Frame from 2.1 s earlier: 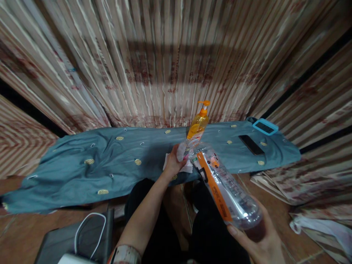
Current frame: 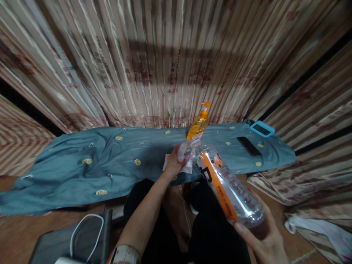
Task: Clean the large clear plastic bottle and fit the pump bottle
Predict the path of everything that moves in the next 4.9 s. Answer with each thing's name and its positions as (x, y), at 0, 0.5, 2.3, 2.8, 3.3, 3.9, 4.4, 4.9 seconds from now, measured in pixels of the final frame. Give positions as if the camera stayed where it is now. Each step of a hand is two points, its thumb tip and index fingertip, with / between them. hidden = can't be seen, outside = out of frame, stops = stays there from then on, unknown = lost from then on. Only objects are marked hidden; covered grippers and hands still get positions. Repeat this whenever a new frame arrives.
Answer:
right hand: (233, 216)/(247, 194) (232, 218)/(249, 194) (234, 217)/(253, 193) (233, 217)/(252, 193) (230, 219)/(242, 194) (237, 209)/(237, 196) (237, 211)/(240, 196) (237, 209)/(241, 193)

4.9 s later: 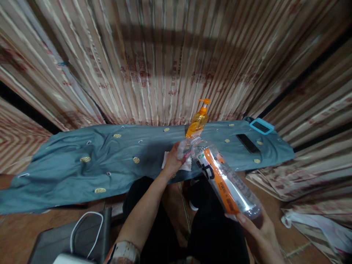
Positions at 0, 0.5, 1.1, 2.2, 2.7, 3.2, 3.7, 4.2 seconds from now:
right hand: (236, 206)/(239, 190) (235, 207)/(238, 190) (236, 208)/(239, 190) (230, 213)/(247, 193) (229, 212)/(250, 191) (230, 212)/(253, 191) (230, 212)/(256, 188) (230, 212)/(255, 187)

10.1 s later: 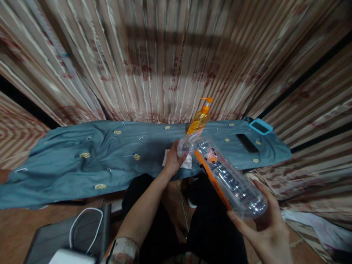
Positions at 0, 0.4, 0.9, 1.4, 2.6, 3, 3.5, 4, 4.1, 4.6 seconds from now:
right hand: (229, 206)/(253, 182) (229, 206)/(253, 181) (228, 206)/(252, 181) (227, 202)/(244, 185) (231, 201)/(246, 183) (230, 202)/(247, 183) (229, 203)/(250, 184) (230, 204)/(251, 184) stops

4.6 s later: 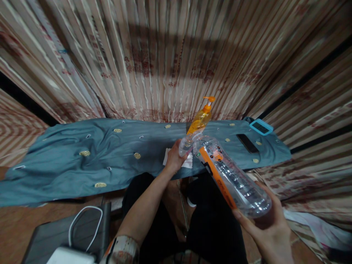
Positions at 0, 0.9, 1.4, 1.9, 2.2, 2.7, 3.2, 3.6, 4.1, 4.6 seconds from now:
large clear plastic bottle with orange label: (231, 178) (230, 179) (230, 178) (230, 178) (230, 178) (226, 176) stops

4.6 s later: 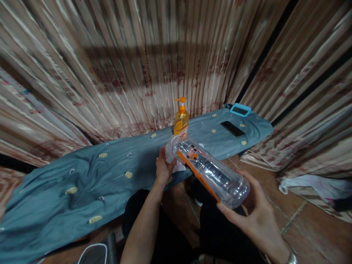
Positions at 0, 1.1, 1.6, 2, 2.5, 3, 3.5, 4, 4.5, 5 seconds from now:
large clear plastic bottle with orange label: (212, 172) (208, 174) stops
right hand: (219, 199)/(235, 172) (216, 209)/(233, 175) (216, 209)/(232, 176) (216, 208)/(232, 177) (216, 208)/(232, 178) stops

